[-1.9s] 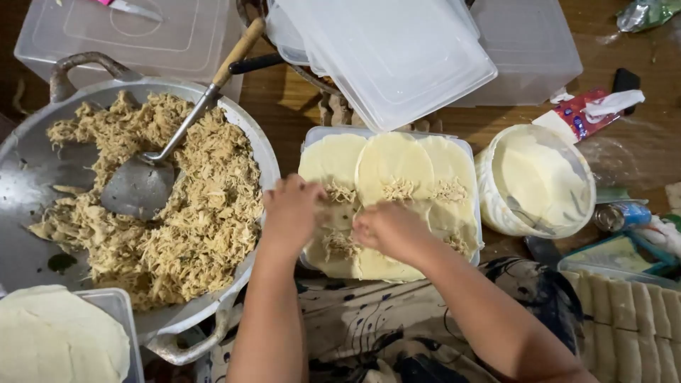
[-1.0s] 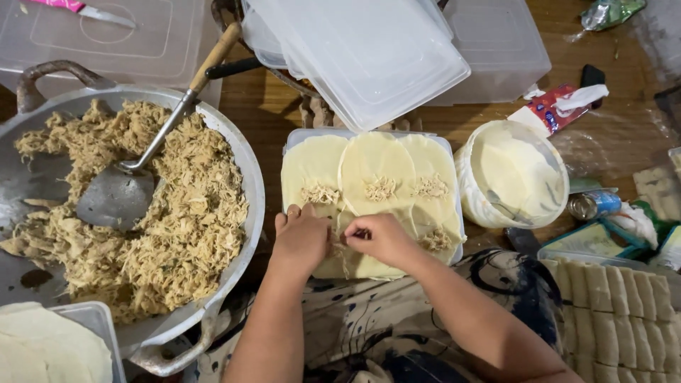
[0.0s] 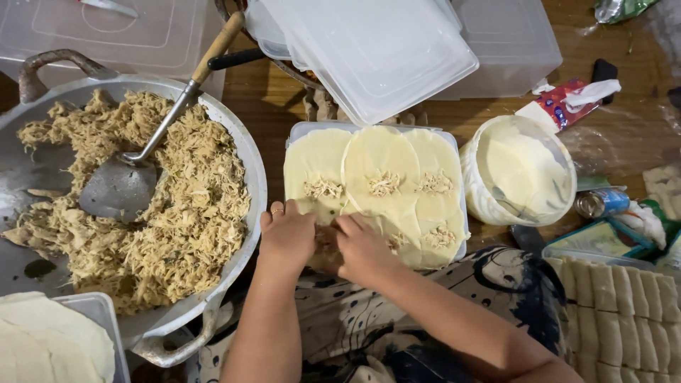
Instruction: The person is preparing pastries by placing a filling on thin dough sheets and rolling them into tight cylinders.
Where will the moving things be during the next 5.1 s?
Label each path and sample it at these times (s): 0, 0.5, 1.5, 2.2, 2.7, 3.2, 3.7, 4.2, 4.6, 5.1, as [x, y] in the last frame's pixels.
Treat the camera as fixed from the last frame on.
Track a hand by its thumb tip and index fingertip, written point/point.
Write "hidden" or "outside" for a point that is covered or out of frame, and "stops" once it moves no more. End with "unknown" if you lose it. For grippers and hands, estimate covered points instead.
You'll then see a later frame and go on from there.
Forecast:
metal spoon: [513, 206] [513, 206] [513, 206] [513, 206] [513, 206] [516, 208] [508, 209] [514, 201] [515, 197] [431, 188]
left hand: [311, 235]/[310, 236] [323, 196]/[322, 180] [337, 198]/[329, 191] [396, 268]/[395, 247] [391, 251]/[387, 237] [351, 198]/[344, 177] [352, 188]/[346, 174] [346, 189]/[344, 177] stops
right hand: [343, 262]/[338, 237] [353, 193]/[348, 188] [458, 222]/[455, 216] [408, 261]/[407, 244] [434, 242]/[426, 232] [533, 216]/[533, 219] [521, 216]/[510, 217] [535, 215]/[528, 212] [535, 219]/[531, 213] [459, 207]/[448, 199]

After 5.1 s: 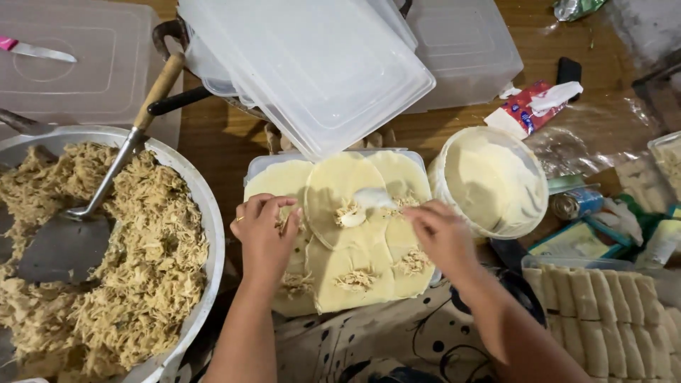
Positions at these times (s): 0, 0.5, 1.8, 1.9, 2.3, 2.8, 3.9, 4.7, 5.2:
metal spoon: [385, 203] [474, 212] [481, 218] [478, 216] [458, 205] [449, 213] [472, 194] [470, 207] [464, 201]
right hand: [415, 219]/[403, 213] [486, 213]/[479, 215] [492, 218]/[490, 222] [489, 219]/[485, 219] [482, 226]/[477, 218] [478, 233]/[479, 228] [494, 220]/[485, 212] [483, 206]/[487, 207] [482, 215]/[475, 209]

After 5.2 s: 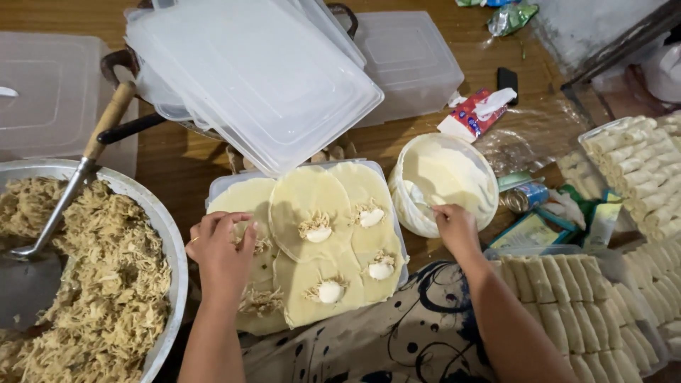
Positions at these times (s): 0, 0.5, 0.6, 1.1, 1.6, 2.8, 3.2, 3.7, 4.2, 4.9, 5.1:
metal spoon: [421, 203] [317, 219] [264, 234] [432, 173] [413, 193] [251, 302] [298, 266] [321, 226] [320, 224] [376, 207] [391, 210]
left hand: [254, 226]/[250, 220] [208, 218]/[199, 210] [204, 215]/[196, 207] [218, 221]/[213, 213] [225, 221]/[222, 216] [194, 225]/[194, 218] [202, 225]/[200, 216] [211, 221]/[207, 218] [211, 219]/[210, 216] [221, 223]/[216, 219] [221, 223]/[216, 218]
right hand: [438, 214]/[432, 209] [354, 236]/[342, 226] [309, 247]/[294, 238] [454, 191]/[452, 188] [423, 195]/[416, 196] [303, 305]/[286, 295] [343, 281]/[328, 268] [361, 240]/[346, 232] [356, 238]/[343, 228] [410, 231]/[397, 220] [424, 234]/[412, 222]

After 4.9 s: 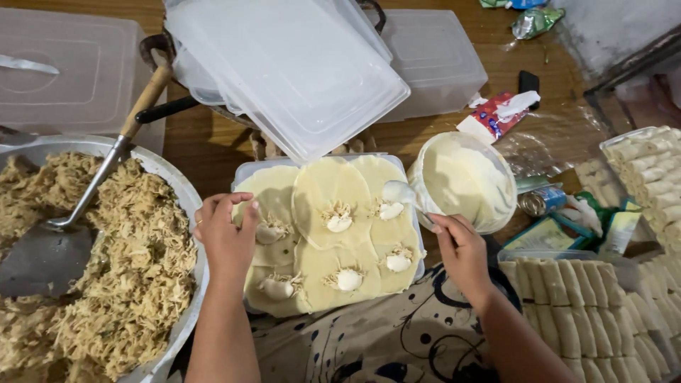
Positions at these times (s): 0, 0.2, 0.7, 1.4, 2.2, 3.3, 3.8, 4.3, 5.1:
metal spoon: [409, 201] [422, 206] [461, 192] [455, 229] [450, 204] stops
thin dough sheet with filling: [333, 205] [333, 205] [333, 205] [333, 205] [333, 205] [320, 189] [322, 191] [333, 193] [328, 195]
left hand: [257, 206]/[252, 202] [257, 206]/[253, 200] [265, 210]/[261, 204] [273, 214]/[267, 208] [315, 242]/[311, 239] [307, 212]/[305, 216] [281, 223]/[287, 228] [318, 219]/[324, 216] [312, 211]/[307, 208]
right hand: [439, 228]/[427, 216] [452, 232]/[441, 219] [485, 221]/[478, 212] [480, 252]/[472, 243] [357, 234]/[356, 230] [334, 225]/[331, 218] [324, 224]/[311, 219] [366, 216]/[365, 212] [346, 216]/[344, 216]

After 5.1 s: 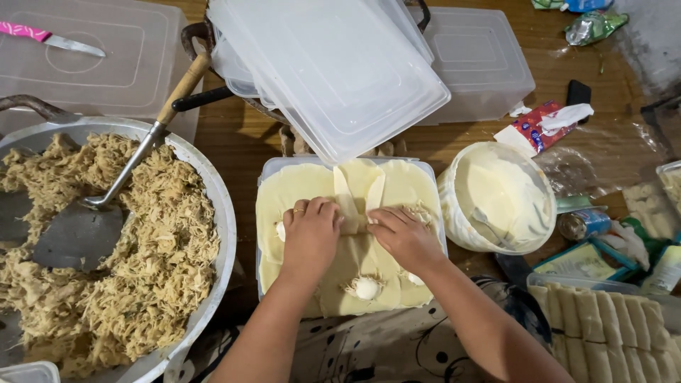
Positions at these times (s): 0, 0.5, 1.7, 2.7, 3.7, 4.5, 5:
thin dough sheet with filling: [359, 202] [359, 202] [354, 202] [344, 179] [349, 163] [382, 253] [359, 161]
left hand: [342, 220]/[337, 215] [346, 230]/[345, 218] [349, 234]/[349, 213] [330, 186]/[330, 179] [330, 167]/[326, 150] [314, 239]/[390, 224] [302, 233]/[332, 195]
right hand: [377, 228]/[375, 228] [385, 225]/[372, 221] [373, 231]/[369, 215] [366, 189]/[364, 184] [364, 174]/[370, 169] [383, 316]/[397, 234] [359, 189]/[361, 153]

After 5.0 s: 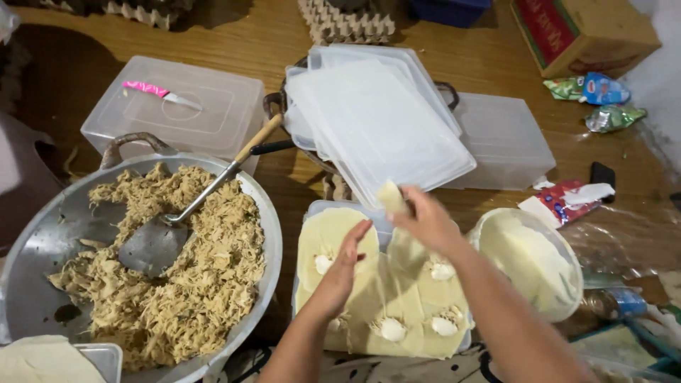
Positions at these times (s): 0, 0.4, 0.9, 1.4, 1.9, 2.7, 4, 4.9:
thin dough sheet with filling: [393, 199] [381, 169] [368, 166] [345, 139] stops
thin dough sheet with filling: [388, 312] [388, 312] [388, 312] [388, 312] [381, 297] [370, 288] [381, 286] [376, 287]
left hand: [349, 242]/[371, 221] [345, 235]/[348, 223] [334, 230]/[336, 222] [345, 240]/[339, 232] [364, 321]/[365, 304] [358, 309]/[357, 299] [375, 329]/[377, 327] [377, 343]/[367, 311]
right hand: [392, 219]/[395, 192] [394, 178]/[373, 168] [369, 205]/[361, 159] [340, 184]/[351, 143] [402, 340]/[400, 335] [399, 307]/[396, 302] [410, 302]/[415, 300] [400, 295]/[396, 290]

